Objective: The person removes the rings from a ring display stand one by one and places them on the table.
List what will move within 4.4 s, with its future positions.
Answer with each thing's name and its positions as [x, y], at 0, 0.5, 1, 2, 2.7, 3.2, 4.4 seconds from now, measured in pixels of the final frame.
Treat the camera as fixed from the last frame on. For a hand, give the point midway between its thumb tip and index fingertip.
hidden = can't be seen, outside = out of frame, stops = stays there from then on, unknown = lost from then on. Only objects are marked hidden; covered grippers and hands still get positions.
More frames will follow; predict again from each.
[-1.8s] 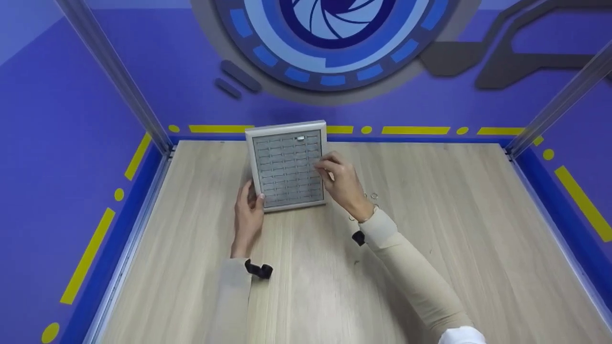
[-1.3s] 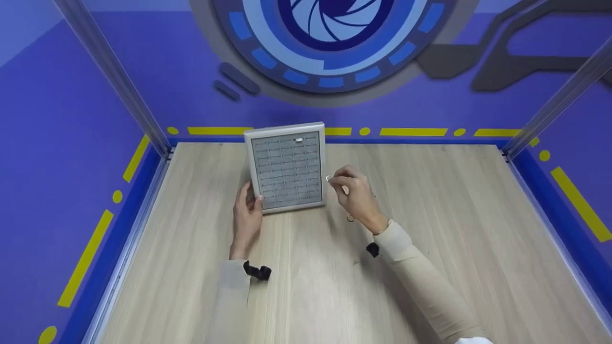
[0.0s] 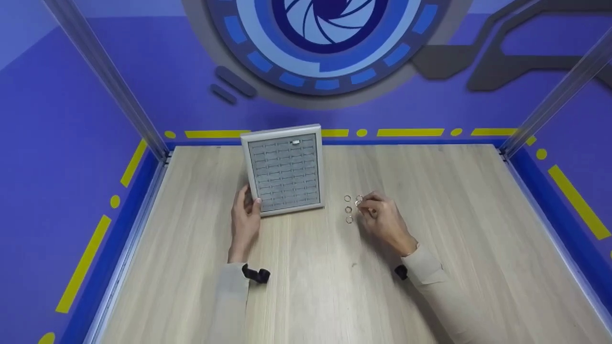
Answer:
thin silver ring: [358, 204] [360, 213] [362, 218] [362, 220] hidden hidden hidden
right hand: [363, 212] [365, 219] [366, 223] [366, 222] [347, 197] [328, 178] [300, 147]

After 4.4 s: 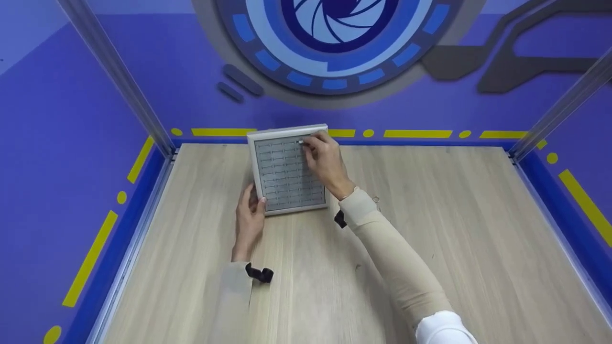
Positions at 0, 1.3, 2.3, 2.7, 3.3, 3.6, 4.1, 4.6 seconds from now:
wide silver ring: [301, 142] [301, 143] [306, 145] [314, 152] [339, 165] [349, 176] [363, 192] [373, 203]
right hand: [306, 146] [306, 145] [310, 148] [320, 155] [344, 172] [354, 184] [368, 200] [377, 212]

